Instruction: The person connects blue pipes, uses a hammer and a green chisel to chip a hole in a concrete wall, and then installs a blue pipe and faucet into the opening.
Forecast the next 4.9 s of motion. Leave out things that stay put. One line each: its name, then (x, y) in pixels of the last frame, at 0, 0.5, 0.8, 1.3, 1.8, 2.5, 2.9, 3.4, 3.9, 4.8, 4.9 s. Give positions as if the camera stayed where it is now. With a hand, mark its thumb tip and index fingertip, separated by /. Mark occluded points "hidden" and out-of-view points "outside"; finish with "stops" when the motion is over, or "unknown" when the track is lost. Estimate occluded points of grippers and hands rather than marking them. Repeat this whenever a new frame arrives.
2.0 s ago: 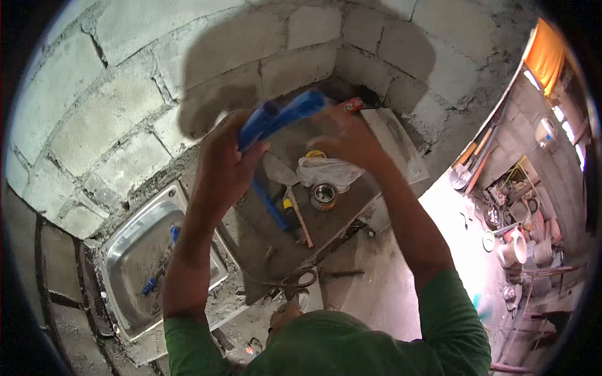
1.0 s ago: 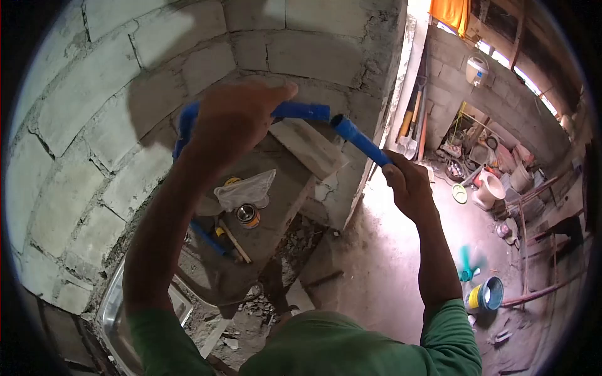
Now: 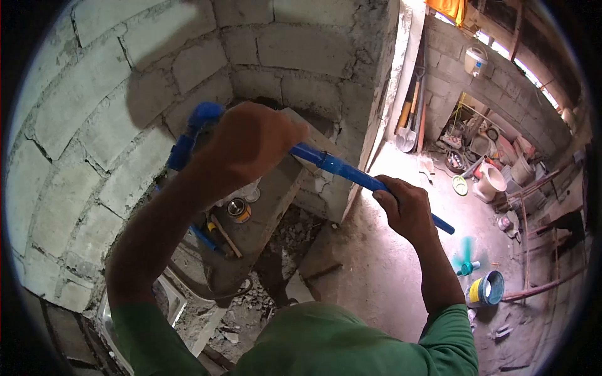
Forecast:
blue pipe with elbow fitting: (263, 137) (255, 158) (259, 142) (255, 144) (262, 163) (290, 179) (283, 185) (289, 141) (283, 151) (204, 186) (193, 195)
straight blue pipe with socket end: (381, 188) (364, 203) (351, 194) (316, 232) (315, 246) (320, 237) (308, 243) (320, 221) (334, 228) (279, 255) (273, 259)
left hand: (287, 138)/(298, 126) (265, 169)/(279, 157) (270, 160)/(278, 149) (210, 79)/(226, 85) (220, 92)/(247, 108) (259, 113)/(290, 127) (289, 161)/(283, 124) (241, 138)/(230, 127) (215, 157)/(217, 150) (267, 254)/(262, 235) (264, 256)/(262, 243)
right hand: (376, 191)/(379, 180) (358, 204)/(359, 195) (345, 194)/(347, 192) (314, 222)/(306, 234) (311, 243)/(312, 256) (323, 234)/(316, 246) (311, 237)/(305, 254) (318, 226)/(319, 224) (327, 229)/(332, 225) (274, 259)/(277, 257) (269, 260)/(271, 259)

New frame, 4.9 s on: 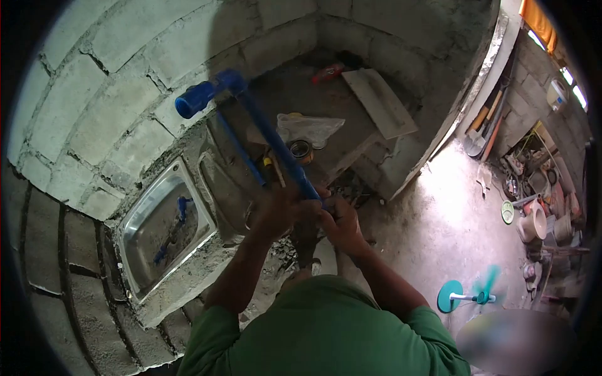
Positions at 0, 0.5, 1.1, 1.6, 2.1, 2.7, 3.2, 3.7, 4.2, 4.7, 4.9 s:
blue pipe with elbow fitting: (262, 122) (130, 124) hidden (47, 145) (65, 144) (80, 150) (87, 154) (89, 154) (89, 153) (66, 146) (64, 122)
straight blue pipe with socket end: (325, 211) (245, 185) (72, 176) (94, 169) (111, 171) (119, 174) (122, 175) (124, 175) (125, 176) (112, 173) (102, 157)
left hand: (319, 205)/(321, 192) (206, 173)/(211, 165) (47, 162)/(44, 157) (77, 155)/(75, 158) (95, 159)/(94, 160) (108, 166)/(104, 168) (114, 167)/(110, 170) (116, 168)/(112, 170) (120, 169)/(119, 175) (106, 165)/(104, 166) (90, 142)/(89, 140)
right hand: (321, 211)/(322, 211) (310, 233)/(312, 234) (362, 216)/(360, 220) (356, 234)/(359, 237) (364, 254)/(367, 255) (361, 245)/(366, 246) (363, 249)/(368, 250) (358, 248)/(363, 248) (355, 239)/(360, 239) (366, 249)/(370, 251) (362, 248)/(366, 249)

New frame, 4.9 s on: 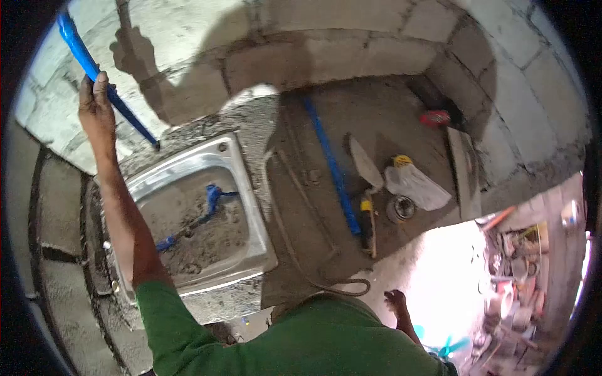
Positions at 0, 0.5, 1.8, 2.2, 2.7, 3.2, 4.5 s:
blue pipe with elbow fitting: hidden (359, 49) (365, 103) stops
straight blue pipe with socket end: (117, 102) (304, 105) (308, 152) stops
clear plastic bag: (417, 186) (417, 186) (416, 188) (423, 189) (433, 192) stops
small tin can: (401, 209) (401, 209) (401, 209) (401, 209) (401, 209) (403, 210) (388, 202)
left hand: (102, 74)/(101, 69) (313, 116)/(302, 111) (416, 152)/(409, 133) (415, 187)/(416, 156) (429, 247)/(434, 210) (429, 238)/(436, 198) (400, 220)/(394, 189)
right hand: (386, 294)/(387, 294) (415, 269)/(413, 274) (425, 210)/(428, 200) (420, 209)/(424, 193) (458, 212)/(456, 199) (426, 225)/(425, 202) (402, 180)/(401, 192)

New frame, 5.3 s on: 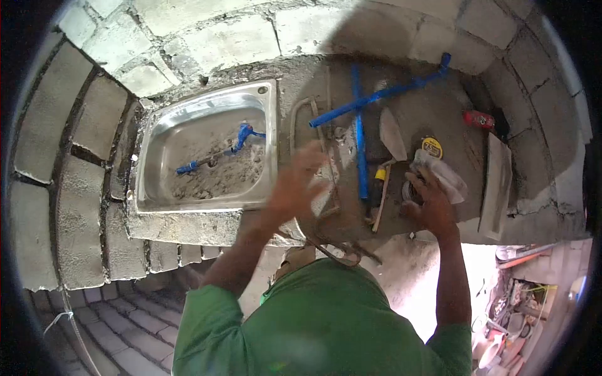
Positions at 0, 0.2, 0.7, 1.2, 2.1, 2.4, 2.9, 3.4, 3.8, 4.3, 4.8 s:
straight blue pipe with socket end: (340, 111) (340, 111) (340, 111) (340, 111) (342, 109) (342, 109) (372, 129) (365, 114) (360, 103) stops
clear plastic bag: (445, 179) (445, 168) (459, 170) (461, 166) stops
small tin can: (414, 191) (432, 183) (445, 181) stops
blue faucet with attached pipe: (224, 153) (224, 153) (226, 147) (244, 127) (437, 124) (447, 126) stops
left hand: (325, 185)/(320, 157) (231, 161)/(225, 145) (217, 148)/(217, 145) (247, 136)/(243, 115) (443, 100)/(442, 87) (348, 116)/(345, 99) (380, 134)/(375, 126) (372, 107)/(374, 101) (381, 101)/(380, 88) (270, 212)/(242, 190) (261, 245)/(244, 224)
right hand: (412, 206)/(414, 175) (419, 193)/(423, 165) (443, 189)/(457, 167) (476, 219)/(490, 207) (456, 308)/(460, 303) (439, 310)/(436, 312) (364, 219)/(376, 202) (378, 214)/(394, 192) (438, 300)/(442, 299) (411, 321)/(409, 324) (417, 319)/(413, 321)

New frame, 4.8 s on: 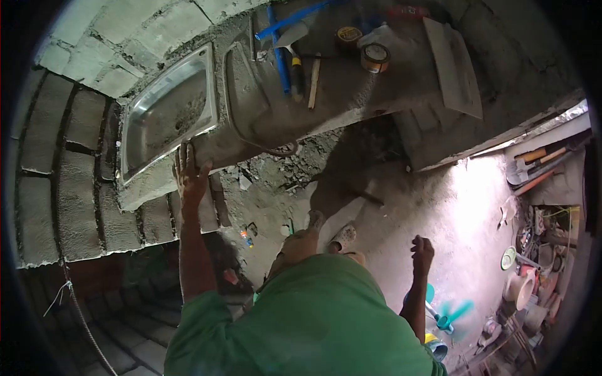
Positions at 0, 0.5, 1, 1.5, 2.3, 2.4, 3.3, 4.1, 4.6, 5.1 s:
black-handled claw hammer: (365, 196) (365, 196) (365, 196) (365, 196) (365, 196) (365, 196) (365, 196) (360, 204) (357, 208) (356, 234)
green-handled chisel: (292, 227) (292, 227) (292, 227) (292, 227) (292, 227) (292, 227) (292, 227) (292, 227) (294, 235) (263, 239)
left hand: (209, 163)/(191, 145) (179, 117)/(171, 111) (184, 147)/(173, 141) (181, 147)/(171, 141) (190, 154)/(177, 137) (191, 158)/(178, 139) (189, 166)/(172, 153) (295, 221)/(286, 219) (292, 226)/(290, 221) (256, 252)/(254, 250)
right hand: (419, 237)/(415, 242) (411, 233)/(409, 235) (383, 242)/(383, 246) (384, 228)/(390, 225) (376, 243)/(378, 249) (372, 248)/(373, 255) (367, 262)/(364, 268) (364, 208)/(367, 206) (358, 212)/(362, 210) (350, 239)/(350, 243)

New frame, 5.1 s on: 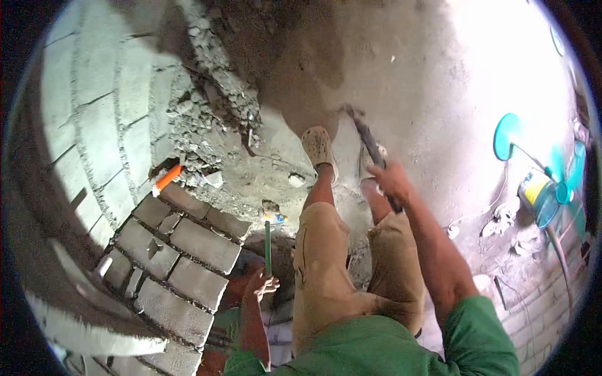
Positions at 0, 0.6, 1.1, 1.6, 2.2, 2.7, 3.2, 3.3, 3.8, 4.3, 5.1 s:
black-handled claw hammer: (373, 150) (460, 372) hidden hidden hidden hidden hidden hidden hidden hidden hidden
green-handled chisel: (268, 249) outside hidden hidden hidden hidden hidden hidden hidden hidden hidden
left hand: (272, 276)/(270, 272) outside outside (73, 349)/(72, 338) (69, 348)/(71, 335) (66, 340)/(68, 335) (65, 336)/(67, 331) (65, 338)/(66, 332) stops
right hand: (369, 167)/(377, 169) (450, 365)/(455, 357) unknown

